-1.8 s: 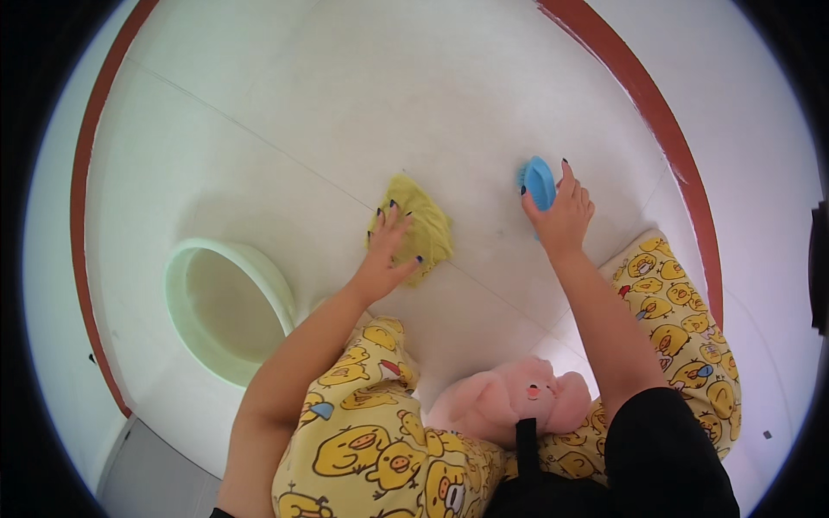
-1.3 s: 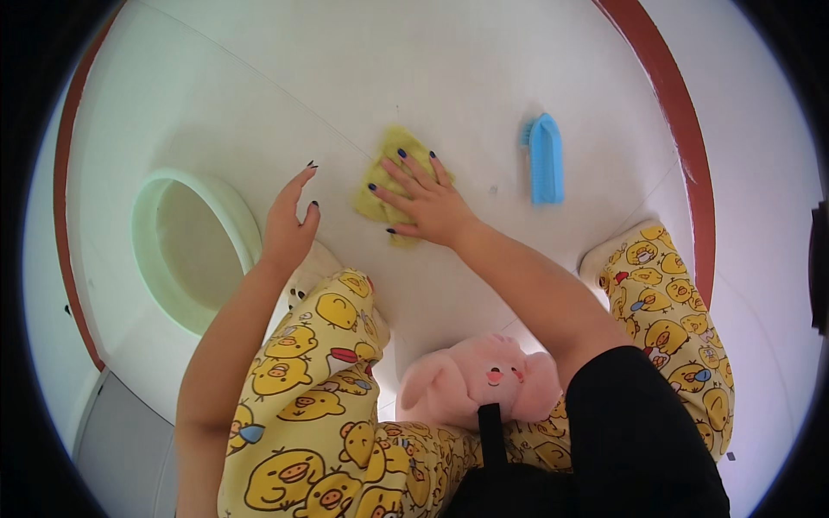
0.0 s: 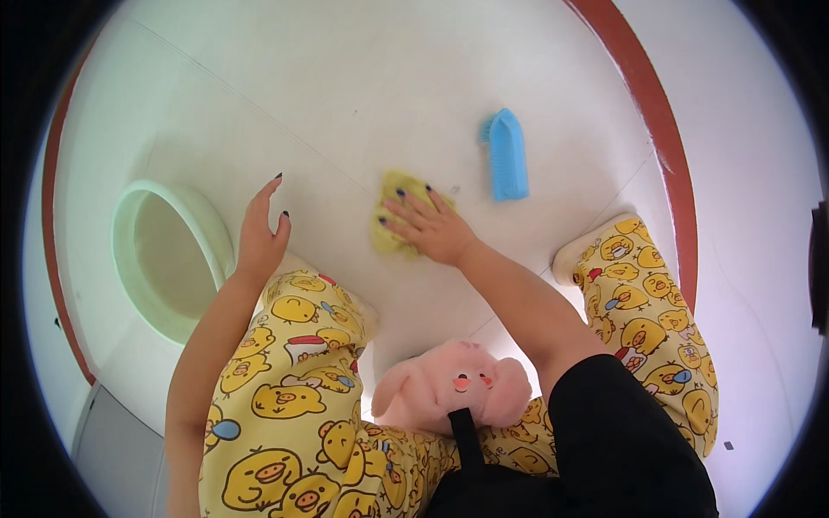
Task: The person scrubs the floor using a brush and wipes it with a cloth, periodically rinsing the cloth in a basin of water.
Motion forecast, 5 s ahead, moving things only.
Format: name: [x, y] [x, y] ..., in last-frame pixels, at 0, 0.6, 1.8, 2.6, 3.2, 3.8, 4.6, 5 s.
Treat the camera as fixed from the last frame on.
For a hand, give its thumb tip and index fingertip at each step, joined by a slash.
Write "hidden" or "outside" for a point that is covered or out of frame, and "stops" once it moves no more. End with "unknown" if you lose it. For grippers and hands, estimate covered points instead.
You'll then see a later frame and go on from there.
yellow-green cloth: [409, 214] [436, 267] [463, 284] [406, 325] [474, 264] [414, 205] [475, 290] [448, 270]
left hand: [278, 216]/[278, 180] [277, 230]/[272, 196] [291, 219]/[288, 184] [289, 219]/[284, 185] [290, 223]/[283, 190] [293, 222]/[289, 187] unknown
right hand: [416, 236]/[387, 223] [441, 286]/[420, 279] [470, 309]/[447, 300] [405, 356]/[396, 355] [481, 292]/[454, 282] [411, 233]/[383, 211] [478, 318]/[452, 302] [452, 294]/[422, 285]

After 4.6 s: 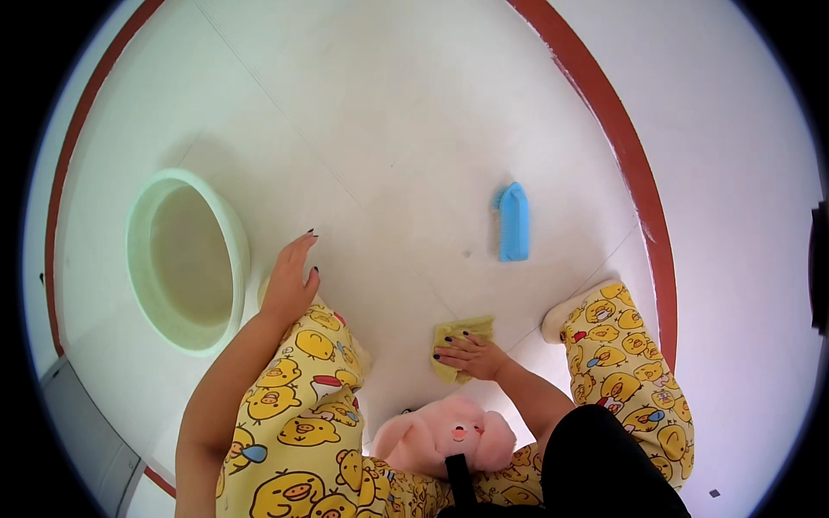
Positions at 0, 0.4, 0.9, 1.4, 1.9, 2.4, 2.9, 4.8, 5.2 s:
yellow-green cloth: [462, 348] [440, 329] [372, 241] [386, 247] [393, 246] [352, 238] [276, 99] [494, 134] [489, 137]
right hand: [463, 373]/[440, 357] [442, 351]/[416, 341] [367, 268]/[343, 246] [405, 281]/[383, 257] [390, 281]/[368, 258] [346, 266]/[322, 246] [264, 123]/[250, 101] [456, 140]/[479, 112] [464, 142]/[484, 113]

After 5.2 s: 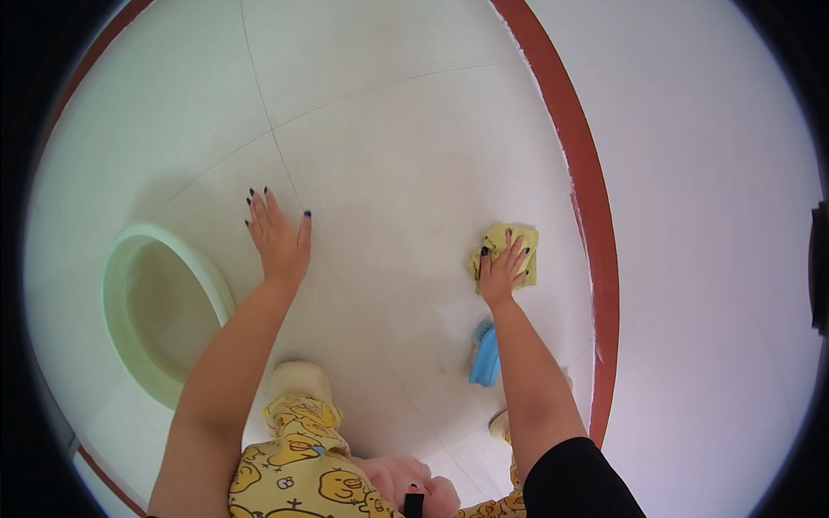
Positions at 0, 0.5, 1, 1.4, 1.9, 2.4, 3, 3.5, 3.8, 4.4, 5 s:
yellow-green cloth: [505, 258] [408, 310] [443, 211] [406, 227] [350, 217] [464, 111] [544, 170] [566, 249] [558, 252] [430, 228] [374, 327]
left hand: [305, 218]/[275, 189] [296, 239]/[277, 205] [296, 241]/[279, 205] [297, 245]/[279, 207] [290, 244]/[276, 206] [288, 245]/[272, 207] [281, 245]/[268, 206] [288, 246]/[273, 206] [287, 246]/[271, 207] [293, 243]/[278, 204] [293, 241]/[278, 202]
right hand: [484, 254]/[509, 234] [387, 340]/[383, 305] [423, 233]/[423, 196] [380, 254]/[381, 215] [326, 245]/[318, 206] [436, 114]/[455, 87] [527, 168]/[545, 150] [552, 251]/[568, 231] [551, 240]/[567, 232] [416, 251]/[409, 211] [346, 355]/[343, 315]

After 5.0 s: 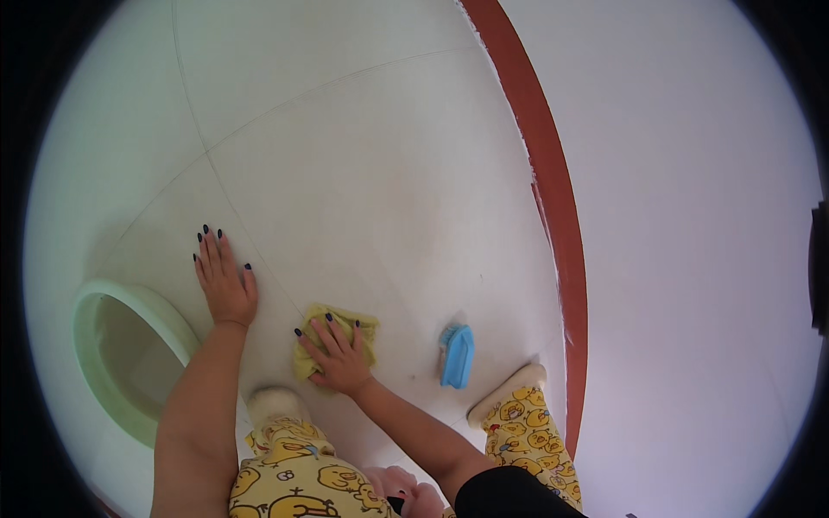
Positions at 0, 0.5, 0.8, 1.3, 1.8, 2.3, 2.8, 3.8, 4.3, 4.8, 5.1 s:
yellow-green cloth: [335, 342] [403, 233] [453, 205] [522, 248] [539, 277] [358, 278] [394, 337] [504, 254] [531, 303] [512, 259] [453, 226]
right hand: [313, 372]/[304, 335] [373, 259]/[377, 211] [428, 218]/[441, 177] [510, 242]/[533, 226] [545, 269]/[559, 262] [349, 304]/[333, 268] [380, 361]/[369, 329] [490, 256]/[507, 229] [530, 296]/[549, 294] [527, 256]/[539, 246] [435, 228]/[449, 196]

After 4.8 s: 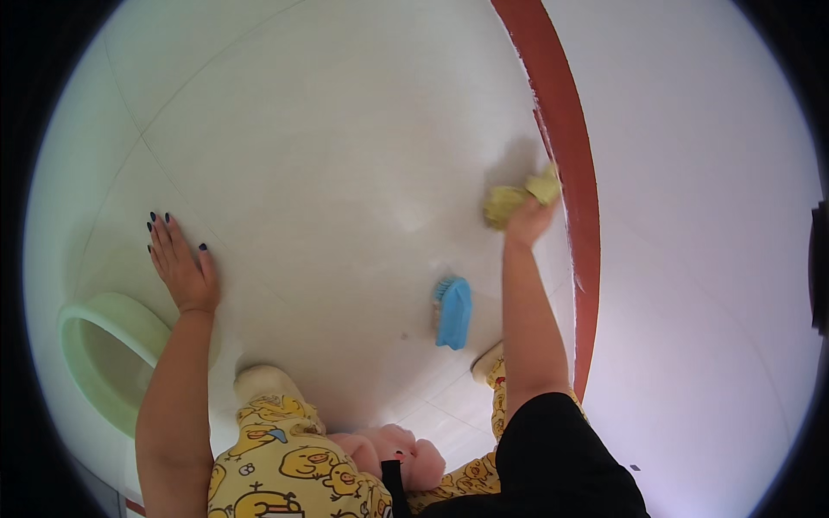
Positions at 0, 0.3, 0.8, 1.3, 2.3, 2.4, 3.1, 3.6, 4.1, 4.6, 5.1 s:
yellow-green cloth: [519, 198] [446, 161] [538, 235] [353, 317] [456, 249] [497, 217] [303, 303] [472, 182] [333, 167] [478, 193] [459, 211]
blue scrub brush: [452, 312] [452, 312] [452, 312] [452, 312] [504, 272] [535, 263] [522, 273] stops
right hand: [537, 195]/[551, 183] [423, 164]/[438, 124] [548, 224]/[568, 219] [374, 327]/[365, 291] [458, 252]/[472, 224] [493, 219]/[513, 193] [307, 317]/[287, 290] [478, 178]/[496, 156] [330, 182]/[314, 143] [472, 191]/[492, 163] [443, 216]/[459, 183]

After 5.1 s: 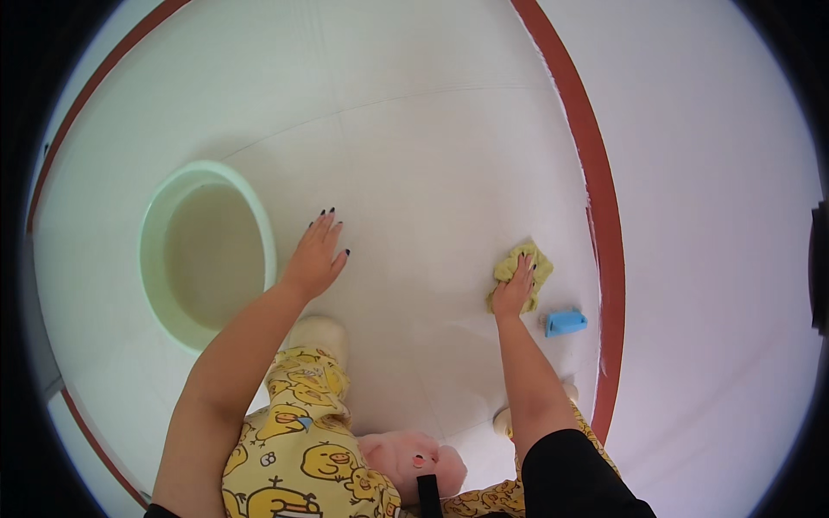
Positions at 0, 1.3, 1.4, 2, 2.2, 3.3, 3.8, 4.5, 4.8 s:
yellow-green cloth: [521, 273] [456, 321] [454, 324] [459, 318] [459, 318] [459, 318] [459, 318] [450, 301] [389, 362]
left hand: [340, 252]/[338, 222] [303, 311]/[293, 282] [306, 314]/[294, 286] [390, 401]/[370, 380] [382, 416]/[362, 396] [353, 433]/[333, 406] [358, 451]/[336, 423] [380, 452]/[360, 421] [375, 447]/[355, 417]
right hand: [506, 280]/[523, 255] [466, 340]/[470, 312] [469, 337]/[473, 309] [523, 340]/[522, 314] [523, 338]/[522, 308] [507, 336]/[509, 311] [454, 327]/[469, 303] [422, 314]/[426, 286] [380, 373]/[372, 354]

